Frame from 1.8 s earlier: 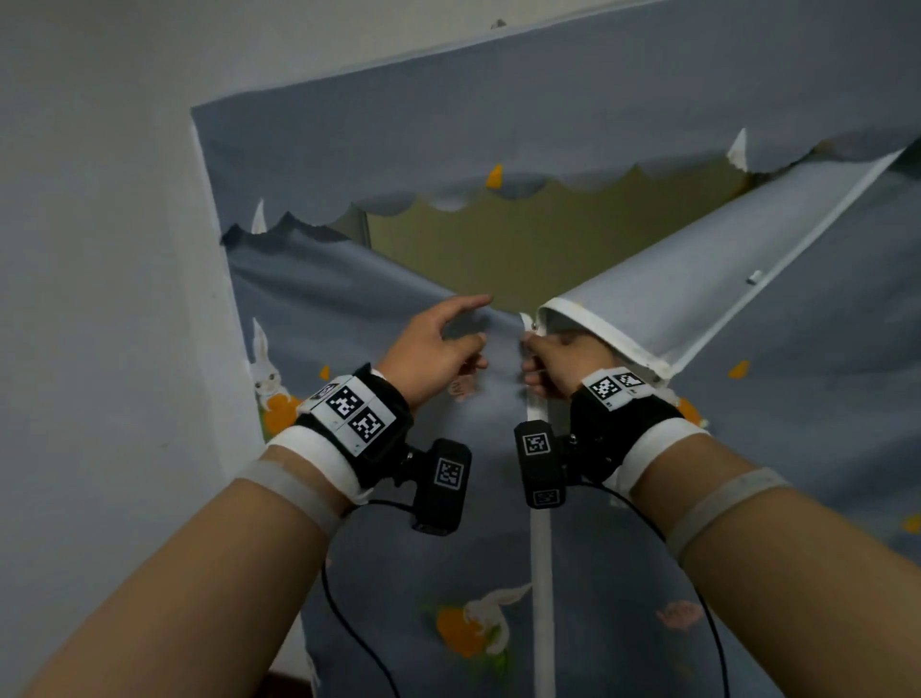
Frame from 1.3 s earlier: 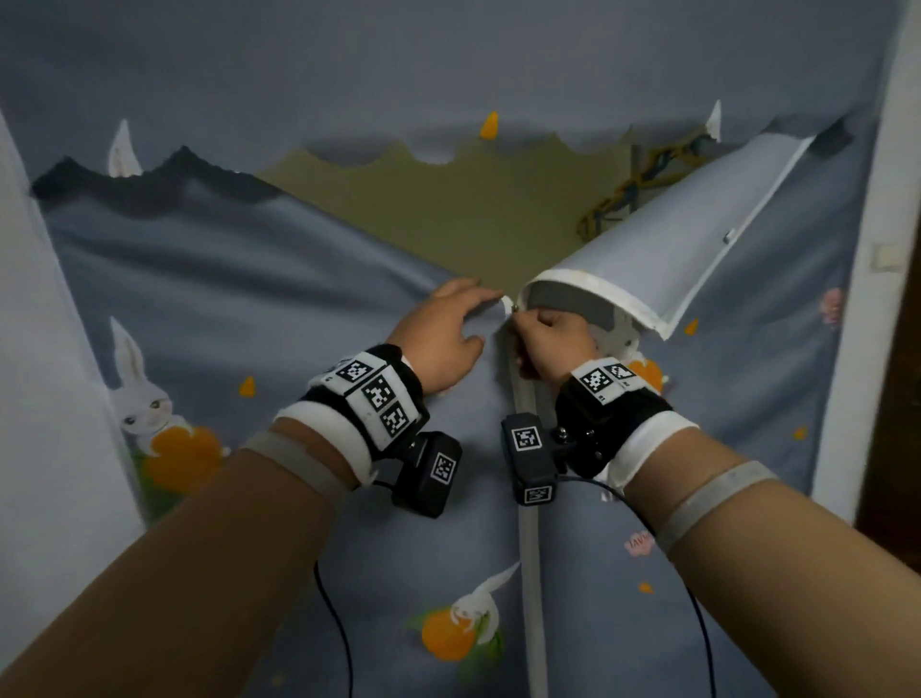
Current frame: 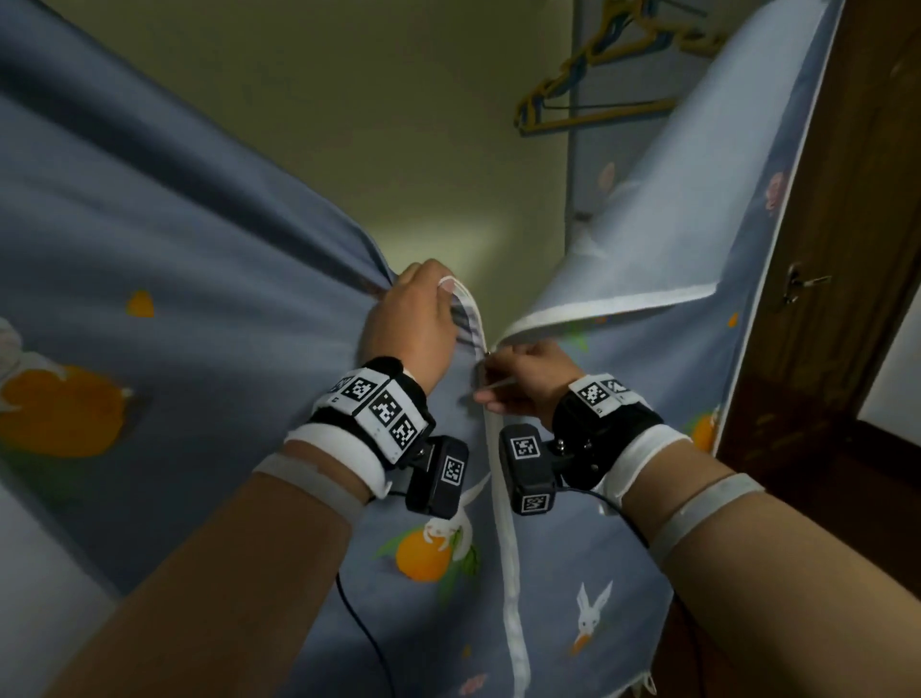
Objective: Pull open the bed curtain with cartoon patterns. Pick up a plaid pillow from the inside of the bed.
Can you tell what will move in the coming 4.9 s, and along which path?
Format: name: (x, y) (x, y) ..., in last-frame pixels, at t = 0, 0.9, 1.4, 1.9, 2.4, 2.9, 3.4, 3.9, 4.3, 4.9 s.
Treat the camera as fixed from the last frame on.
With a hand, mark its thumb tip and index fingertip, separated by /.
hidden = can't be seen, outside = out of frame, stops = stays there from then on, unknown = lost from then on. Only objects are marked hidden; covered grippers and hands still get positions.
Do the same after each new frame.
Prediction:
blue cartoon-patterned zippered curtain: (482, 389) (587, 594) (577, 622) (607, 539) (700, 437) (717, 497) stops
blue plaid pillow: hidden (490, 546) (490, 546) (490, 546) (490, 546) (537, 554) (535, 555) (532, 530) (517, 486) (370, 532)
left hand: (446, 278)/(452, 287) (516, 657)/(504, 665) outside (528, 619)/(531, 615) (538, 502)/(540, 491) (514, 536)/(502, 521) (502, 542)/(466, 534) (497, 494)/(486, 489) (492, 492)/(469, 481) outside
right hand: (485, 361)/(487, 369) (532, 681)/(530, 687) outside (541, 639)/(529, 639) (605, 502)/(628, 472) (599, 559)/(621, 558) (531, 549)/(565, 594) (533, 517)/(556, 543) (550, 525)/(566, 513) outside

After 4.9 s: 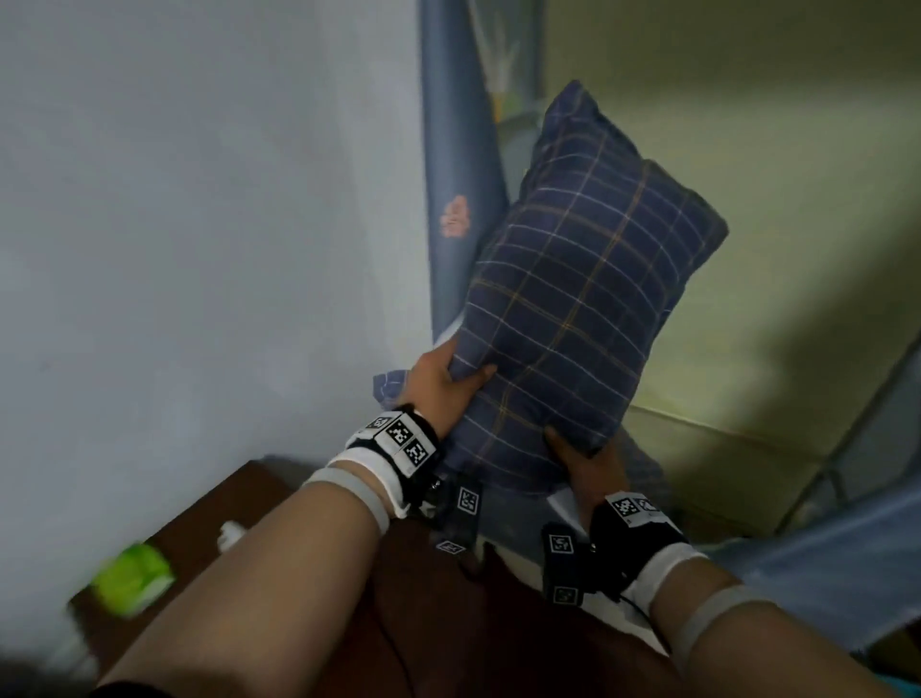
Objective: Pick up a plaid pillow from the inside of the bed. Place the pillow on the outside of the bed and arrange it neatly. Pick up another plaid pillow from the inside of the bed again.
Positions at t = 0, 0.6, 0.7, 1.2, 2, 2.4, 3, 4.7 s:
blue plaid pillow: (571, 295) outside outside outside outside outside stops
left hand: (491, 363)/(481, 346) outside outside outside outside outside (113, 471)/(123, 466) (605, 432)/(549, 450)
right hand: (539, 426)/(560, 412) outside outside outside outside outside (131, 480)/(127, 477) (634, 447)/(655, 468)

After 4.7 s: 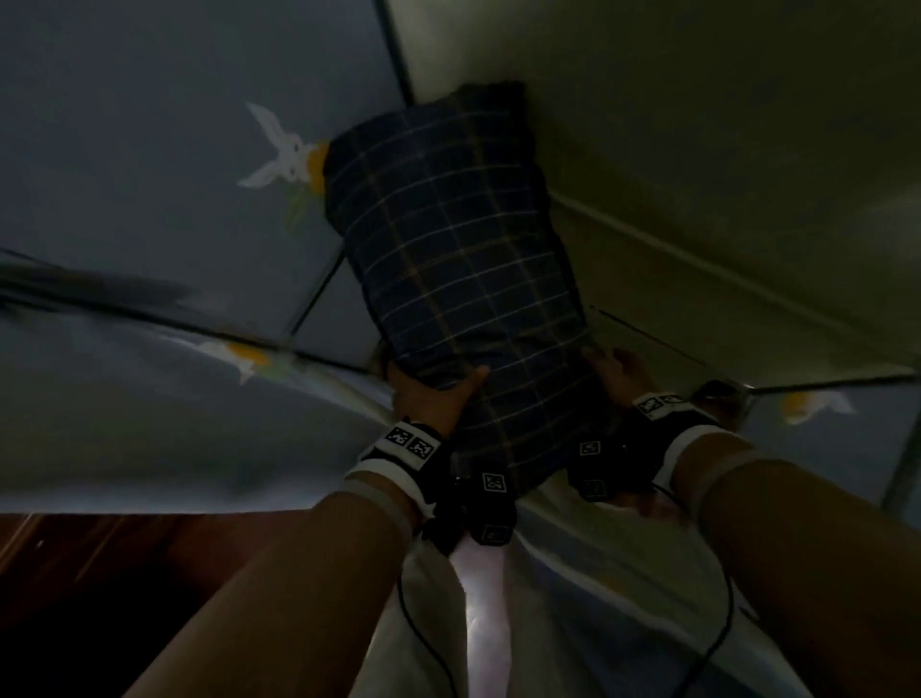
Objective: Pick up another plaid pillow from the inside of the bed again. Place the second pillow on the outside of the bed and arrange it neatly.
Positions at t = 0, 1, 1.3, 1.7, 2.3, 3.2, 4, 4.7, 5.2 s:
blue plaid pillow: (460, 281) outside hidden hidden hidden hidden hidden hidden hidden
left hand: (495, 356)/(399, 352) outside unknown
right hand: (570, 342)/(606, 357) outside/(449, 584) unknown

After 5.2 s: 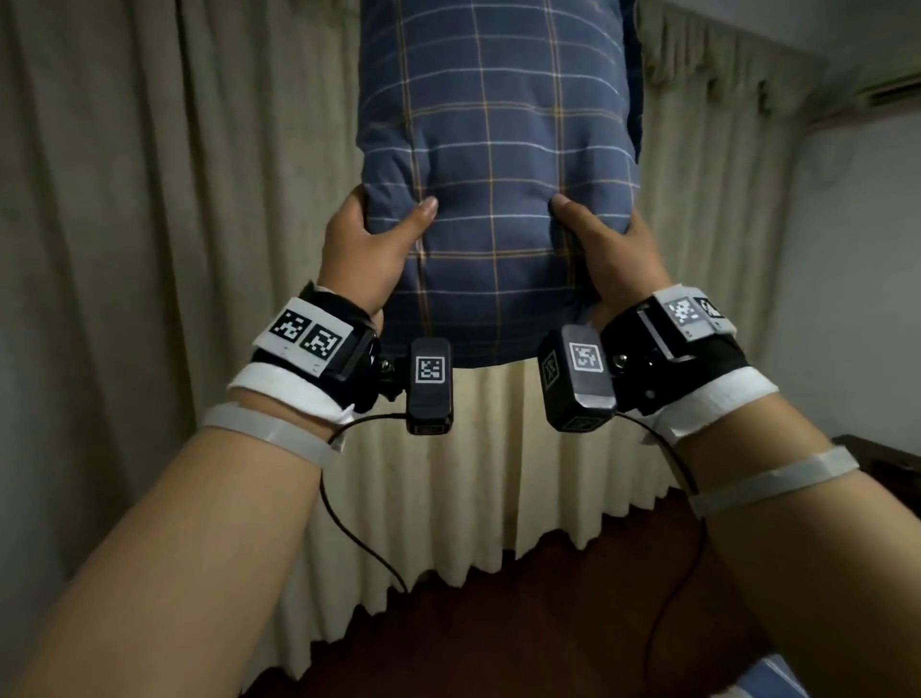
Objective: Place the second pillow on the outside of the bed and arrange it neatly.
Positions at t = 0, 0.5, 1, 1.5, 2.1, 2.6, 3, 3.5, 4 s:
blue plaid pillow: (497, 151) (549, 214) (612, 303) (690, 299) (842, 321) outside outside outside outside
left hand: (433, 202)/(410, 183) (510, 249)/(508, 244) (595, 291)/(594, 293) (671, 283)/(677, 286) (820, 303)/(831, 309) (900, 369)/(918, 364) outside outside outside
right hand: (553, 198)/(573, 195) (580, 247)/(596, 246) (630, 296)/(642, 299) (706, 295)/(713, 294) (860, 320)/(872, 320) outside outside outside outside

